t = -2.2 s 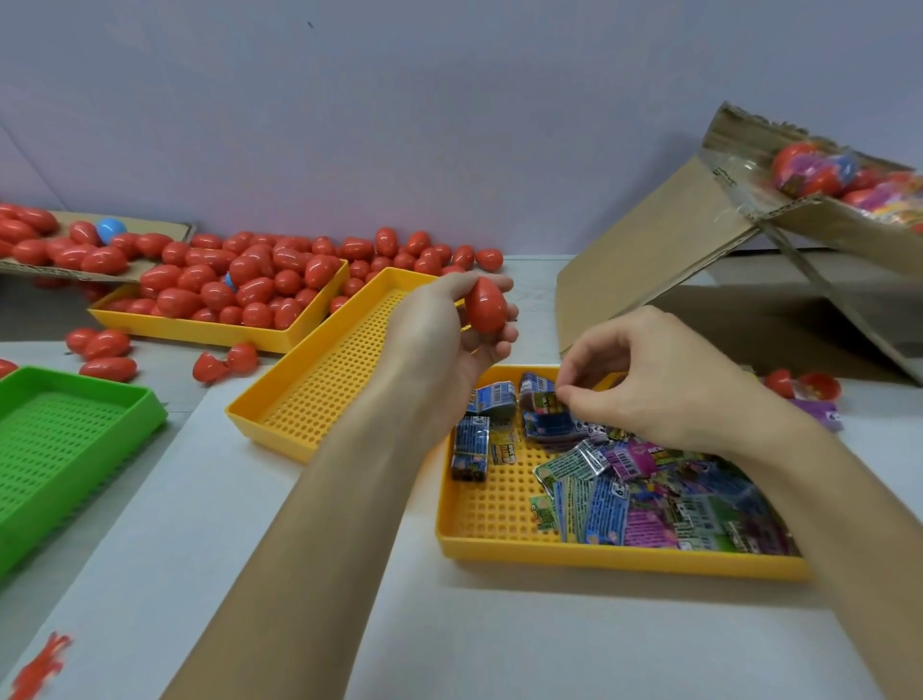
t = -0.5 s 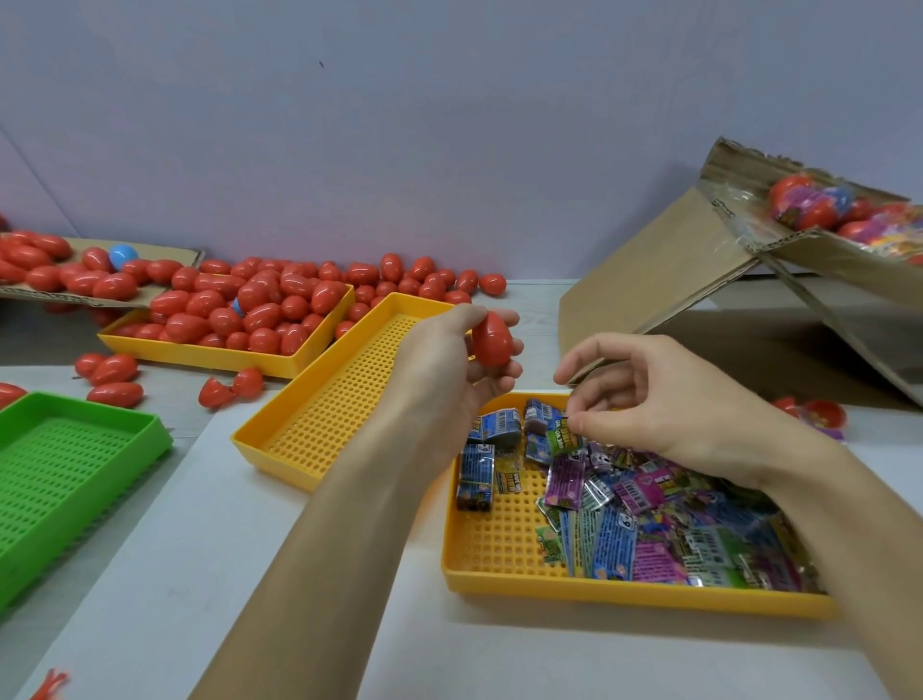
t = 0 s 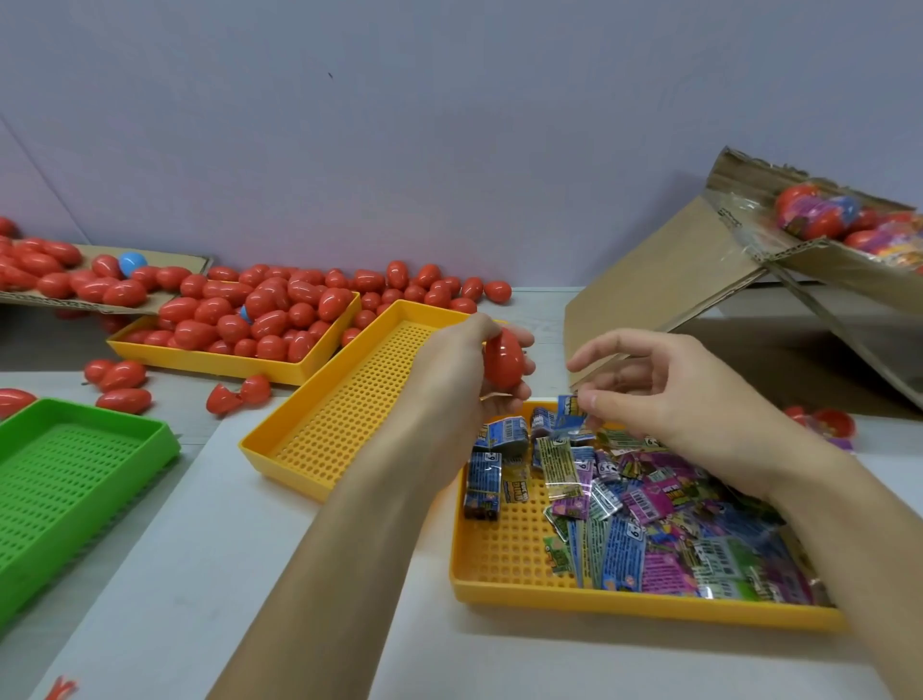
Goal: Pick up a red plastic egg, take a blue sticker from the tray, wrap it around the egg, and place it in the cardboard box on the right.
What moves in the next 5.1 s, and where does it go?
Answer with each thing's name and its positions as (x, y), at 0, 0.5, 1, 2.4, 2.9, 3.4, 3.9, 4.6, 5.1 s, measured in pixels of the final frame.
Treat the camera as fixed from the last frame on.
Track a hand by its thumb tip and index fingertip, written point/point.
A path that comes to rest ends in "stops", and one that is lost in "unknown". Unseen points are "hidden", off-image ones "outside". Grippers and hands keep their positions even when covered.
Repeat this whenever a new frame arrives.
red plastic egg: (503, 359) (514, 364) (525, 377) (505, 358) (513, 369) (502, 363) (511, 361) (550, 357) (543, 354)
blue sticker sleeve: (570, 407) (574, 350) (572, 379) (582, 359) (576, 364) (568, 359) (588, 352) (578, 342) (578, 342)
left hand: (500, 332)/(534, 344) (580, 366)/(562, 389) (602, 381)/(564, 410) (563, 350)/(563, 370) (583, 364)/(574, 394) (562, 358)/(557, 380) (529, 360)/(528, 358) (570, 366)/(553, 342) (564, 352)/(550, 340)
right hand: (573, 395)/(566, 368) (592, 342)/(592, 315) (585, 349)/(548, 347) (589, 329)/(548, 363) (595, 325)/(550, 368) (588, 337)/(550, 367) (603, 329)/(592, 334) (593, 336)/(575, 333) (601, 328)/(571, 329)

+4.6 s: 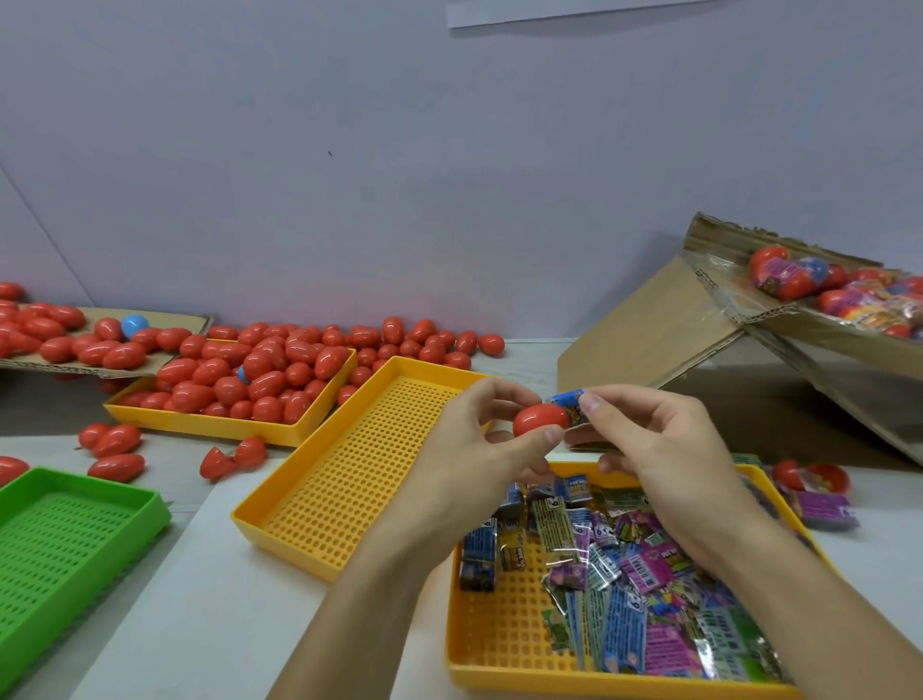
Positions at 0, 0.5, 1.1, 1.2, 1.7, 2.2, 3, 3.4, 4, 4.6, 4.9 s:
red plastic egg: (541, 420) (534, 417) (540, 423) (540, 423) (541, 421) (542, 424) (542, 421) (541, 424) (546, 425) (538, 408) (533, 403)
blue sticker sleeve: (568, 404) (567, 406) (562, 405) (561, 406) (564, 404) (563, 406) (564, 404) (561, 409) (558, 400) (546, 386) (542, 381)
left hand: (561, 430)/(544, 405) (554, 415)/(541, 402) (563, 432)/(537, 395) (565, 436)/(538, 394) (564, 428)/(542, 396) (563, 436)/(539, 389) (563, 429)/(534, 386) (564, 433)/(541, 389) (550, 400)/(554, 396) (531, 383)/(538, 382) (532, 377)/(535, 376)
right hand: (582, 398)/(565, 395) (589, 394)/(560, 392) (569, 408)/(583, 365) (570, 410)/(580, 368) (571, 413)/(581, 369) (568, 410)/(575, 368) (579, 405)/(582, 363) (569, 414)/(567, 375) (556, 418)/(565, 371) (562, 412)/(573, 373) (564, 411)/(574, 374)

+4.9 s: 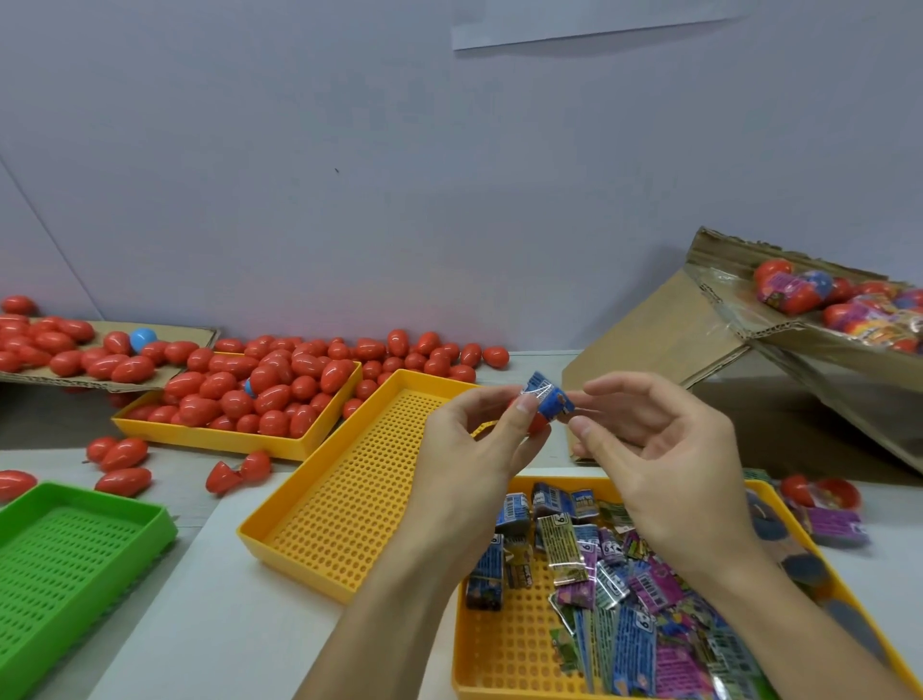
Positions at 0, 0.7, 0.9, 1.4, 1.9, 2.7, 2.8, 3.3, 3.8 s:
red plastic egg: (539, 419) (553, 415) (555, 415) (540, 419) (550, 429) (553, 427) (555, 426) (555, 423) (563, 419)
blue sticker sleeve: (548, 397) (558, 396) (564, 400) (547, 407) (551, 413) (559, 416) stops
left hand: (538, 393)/(541, 391) (552, 400)/(547, 395) (561, 406)/(559, 402) (569, 407)/(583, 415) (562, 406)/(577, 440) (545, 387)/(588, 429) (545, 388)/(589, 433) (537, 392)/(585, 423) (551, 385)/(602, 416)
right hand: (570, 427)/(580, 390) (539, 441)/(558, 382) (538, 445)/(562, 390) (535, 457)/(553, 398) (522, 462)/(538, 405) (531, 454)/(539, 395) (536, 452)/(543, 396) (537, 454)/(543, 394) (548, 450)/(548, 395)

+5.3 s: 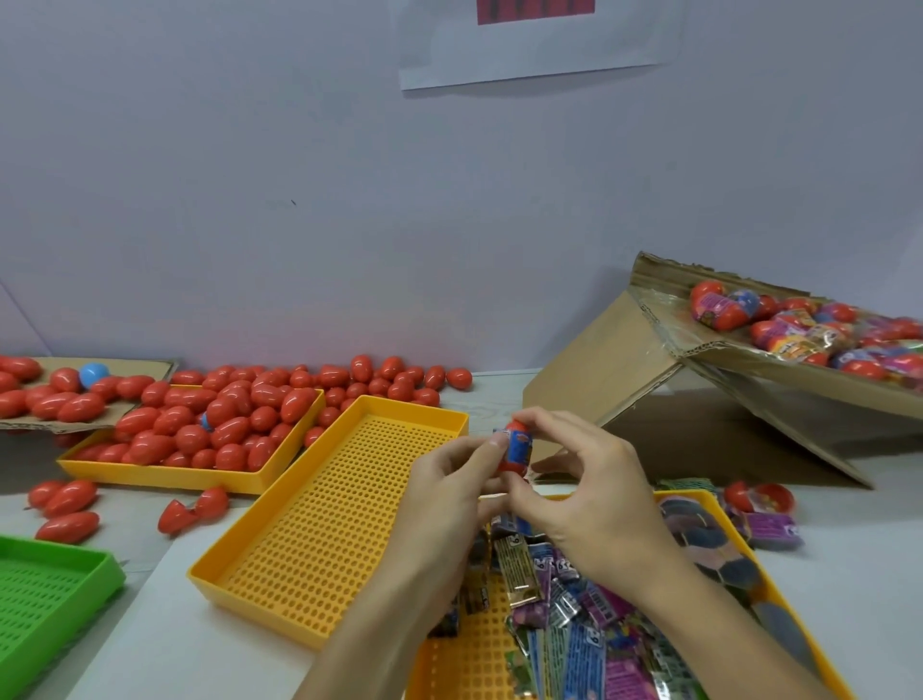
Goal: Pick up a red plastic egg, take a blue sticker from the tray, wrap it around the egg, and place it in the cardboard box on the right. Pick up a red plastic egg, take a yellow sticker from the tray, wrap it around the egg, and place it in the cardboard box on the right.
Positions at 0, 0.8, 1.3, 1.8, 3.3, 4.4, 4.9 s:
red plastic egg: (515, 447) (764, 339) stops
blue sticker sleeve: (516, 447) (768, 326) stops
red plastic egg: (459, 378) (459, 378) (463, 377) (492, 351) (454, 447) (467, 458) (448, 454)
yellow sticker sleeve: (518, 570) (518, 570) (518, 570) (518, 570) (543, 459) (532, 466) (512, 448)
left hand: (506, 435)/(530, 447) (558, 325)/(553, 332) (464, 377)/(467, 359) (489, 350)/(477, 341) (469, 417)/(490, 427) (531, 441)/(531, 457) (503, 436)/(508, 448)
right hand: (501, 469)/(499, 421) (518, 464)/(498, 437) (518, 463)/(496, 451) (542, 455)/(512, 449) (539, 428)/(533, 412) (533, 439)/(519, 414) (520, 440)/(512, 443)

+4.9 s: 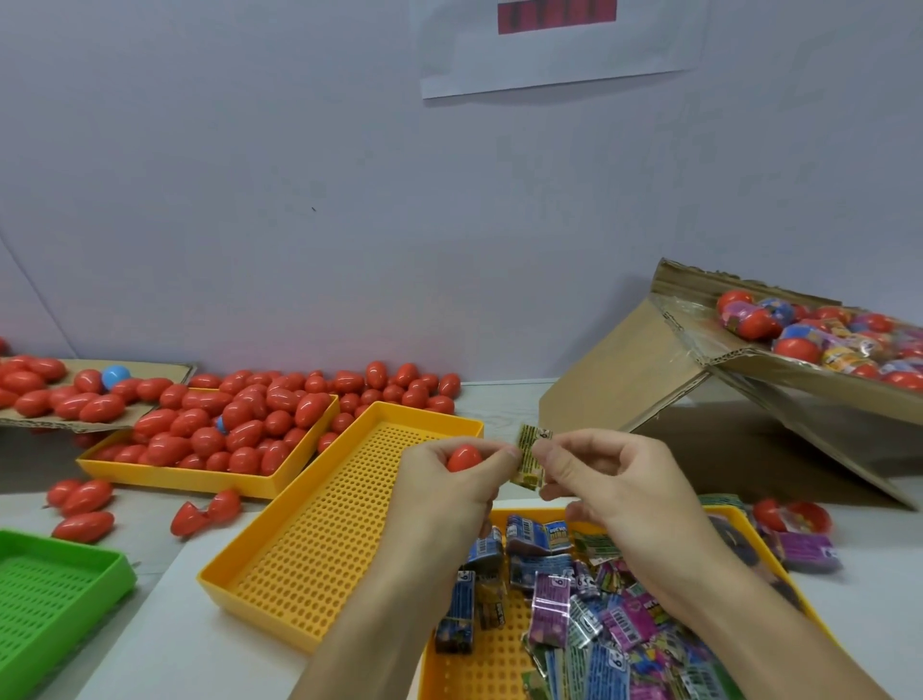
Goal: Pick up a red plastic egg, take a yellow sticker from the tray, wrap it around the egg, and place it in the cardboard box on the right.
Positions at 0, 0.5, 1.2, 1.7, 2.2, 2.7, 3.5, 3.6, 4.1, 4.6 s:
red plastic egg: (464, 460) (480, 483) (487, 467) (459, 454) (464, 454) (476, 459) (484, 466) (484, 466) (496, 467) (503, 470)
yellow sticker sleeve: (531, 456) (559, 446) (542, 447) (536, 450) (537, 441) (550, 451) (546, 446) (545, 445) (543, 452) (538, 445)
pale green sticker sleeve: hidden (537, 514) (541, 538) stops
left hand: (521, 444)/(526, 457) (532, 488)/(527, 489) (524, 459)/(534, 454) (519, 438)/(518, 440) (521, 433)/(526, 446) (538, 444)/(538, 474) (542, 445)/(548, 465) stops
right hand: (540, 447)/(531, 451) (564, 438)/(557, 435) (551, 443)/(533, 432) (565, 433)/(537, 421) (553, 444)/(539, 440) (557, 455)/(540, 435) (533, 450)/(526, 445) (542, 455)/(533, 448) (537, 455)/(547, 448) (544, 431)/(523, 483)

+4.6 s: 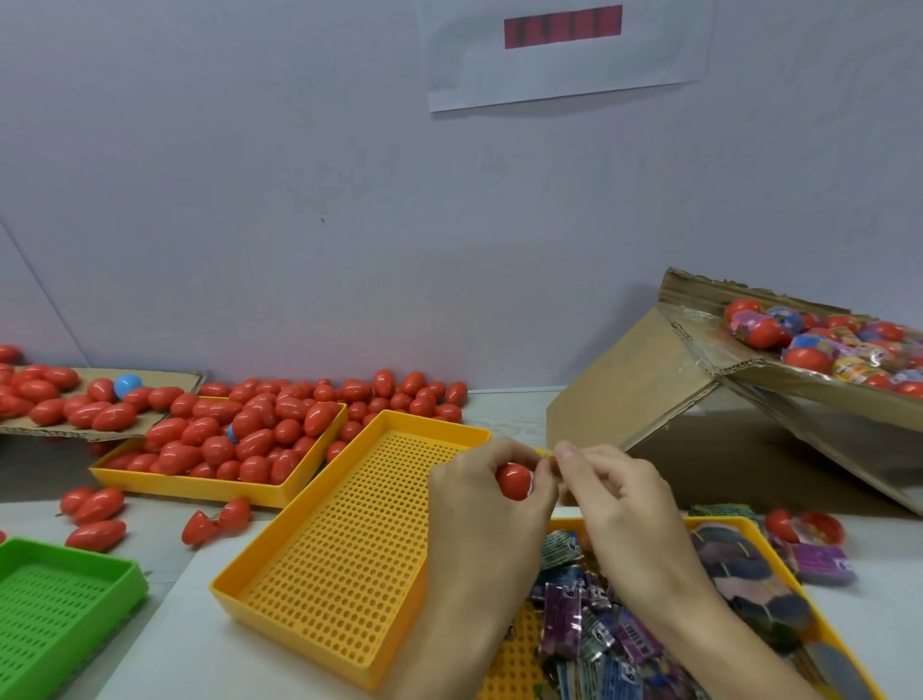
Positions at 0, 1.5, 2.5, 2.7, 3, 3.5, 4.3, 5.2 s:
red plastic egg: (513, 481) (486, 478) (526, 471) (531, 469) (538, 476) stops
left hand: (554, 455)/(561, 477) (537, 457)/(546, 479) (559, 476)/(545, 446) (549, 466)/(543, 437) (563, 477)/(542, 436) (563, 495)/(541, 434) (571, 486)/(552, 432) (567, 488)/(549, 433)
right hand: (554, 442)/(533, 494) (568, 450)/(545, 463) (569, 441)/(552, 450) (567, 445)/(554, 444) (562, 452)/(559, 440) (554, 470)/(565, 420) (568, 462)/(571, 411) (564, 465)/(566, 417)

